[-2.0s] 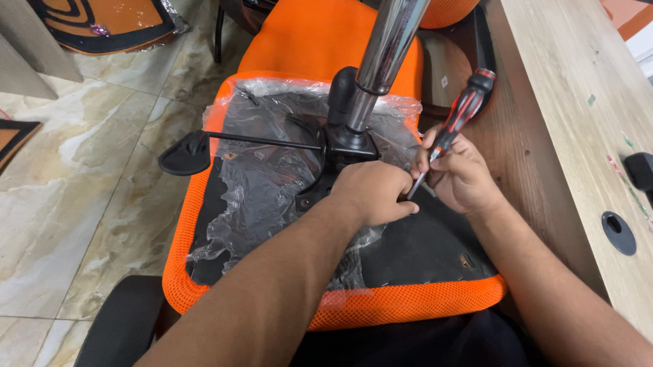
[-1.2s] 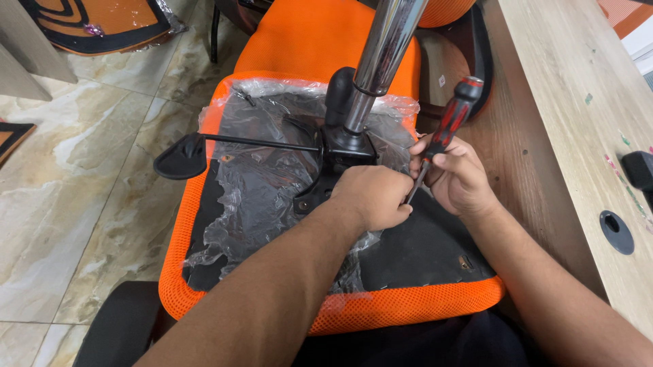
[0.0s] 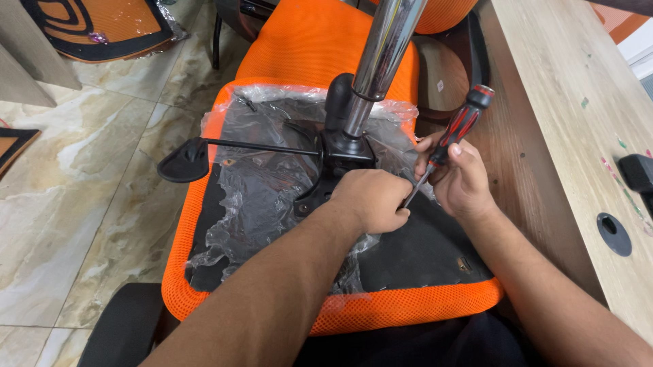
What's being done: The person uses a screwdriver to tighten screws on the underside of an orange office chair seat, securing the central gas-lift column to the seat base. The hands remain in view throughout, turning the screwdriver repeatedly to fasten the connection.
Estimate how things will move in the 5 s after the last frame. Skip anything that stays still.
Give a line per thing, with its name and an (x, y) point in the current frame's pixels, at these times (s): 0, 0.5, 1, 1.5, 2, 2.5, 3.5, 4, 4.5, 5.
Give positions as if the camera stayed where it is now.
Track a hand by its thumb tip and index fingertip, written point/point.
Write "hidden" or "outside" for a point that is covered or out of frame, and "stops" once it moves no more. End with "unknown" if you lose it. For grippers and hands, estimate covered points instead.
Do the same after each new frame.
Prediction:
right hand: (457, 148)/(423, 147) (458, 150)/(429, 141) (446, 149)/(432, 138) (446, 152)/(436, 137) (442, 150)/(434, 141) (440, 156)/(434, 138) (437, 154)/(434, 140) (440, 161)/(428, 134) (445, 156)/(430, 136) (441, 155)/(428, 137)

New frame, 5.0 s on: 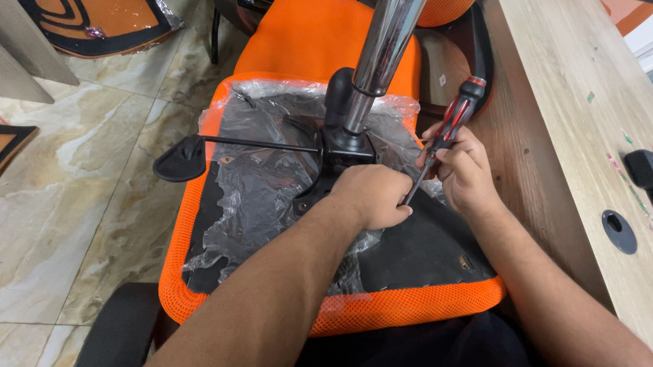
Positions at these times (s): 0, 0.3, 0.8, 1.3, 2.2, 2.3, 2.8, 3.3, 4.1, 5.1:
right hand: (443, 152)/(430, 134) (437, 157)/(430, 137) (444, 157)/(434, 137) (446, 157)/(434, 138) (434, 156)/(431, 143) (435, 152)/(435, 146) (445, 157)/(432, 143) (452, 157)/(434, 139) (449, 151)/(430, 138) (450, 142)/(442, 142)

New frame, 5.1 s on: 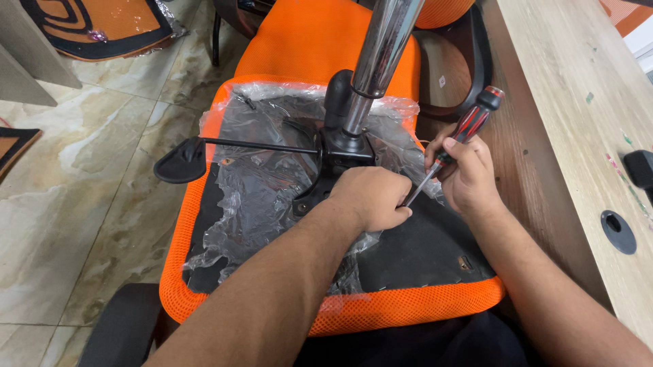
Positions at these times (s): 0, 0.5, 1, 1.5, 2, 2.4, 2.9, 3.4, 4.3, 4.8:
right hand: (450, 143)/(442, 142) (447, 140)/(438, 141) (463, 142)/(432, 132) (465, 145)/(434, 133) (464, 145)/(435, 134) (463, 146)/(436, 135) (444, 144)/(440, 141) (455, 148)/(455, 154) (438, 153)/(440, 156) (433, 150)/(440, 149)

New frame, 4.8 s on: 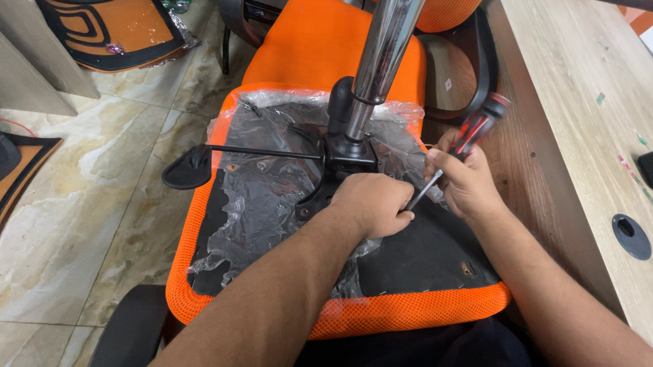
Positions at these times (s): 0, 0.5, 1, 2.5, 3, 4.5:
red and black screwdriver: (460, 146) (452, 142) (446, 141) (462, 143) (460, 143) (448, 142)
right hand: (433, 152)/(441, 151) (433, 155)/(438, 148) (430, 156)/(432, 144) (447, 138)/(443, 143) (444, 139)/(441, 142) (433, 149)/(431, 144)

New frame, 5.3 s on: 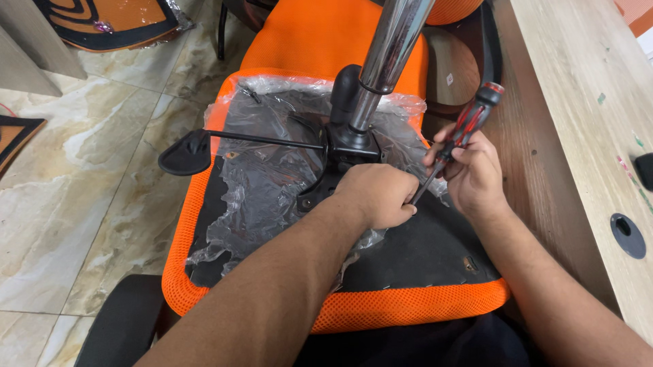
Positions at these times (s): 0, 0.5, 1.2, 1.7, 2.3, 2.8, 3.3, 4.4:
left hand: (410, 214)/(401, 204) (409, 215)/(401, 203) (408, 214)/(399, 205) (409, 213)/(399, 206) (410, 213)/(402, 204) (404, 191)/(406, 194) (393, 188)/(409, 188) (399, 190)/(417, 188)
right hand: (455, 155)/(445, 138) (453, 148)/(446, 136) (445, 151)/(438, 136) (452, 156)/(440, 142) (472, 141)/(440, 135) (441, 153)/(435, 135) (443, 153)/(437, 136) (455, 150)/(445, 134)

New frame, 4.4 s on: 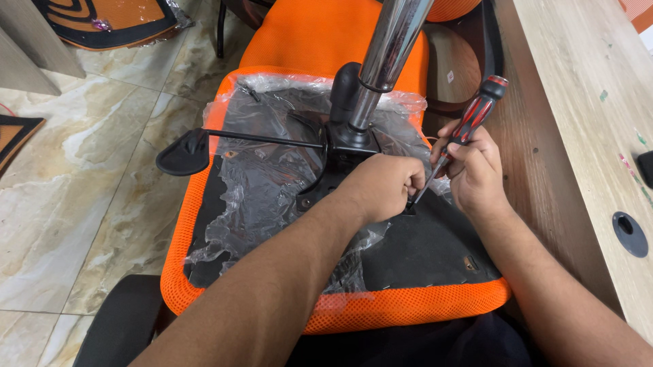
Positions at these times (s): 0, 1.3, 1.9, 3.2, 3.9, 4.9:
left hand: (400, 189)/(418, 187) (425, 195)/(412, 186) (405, 203)/(408, 196) (404, 208)/(411, 202) (416, 199)/(411, 198) (414, 206)/(412, 202)

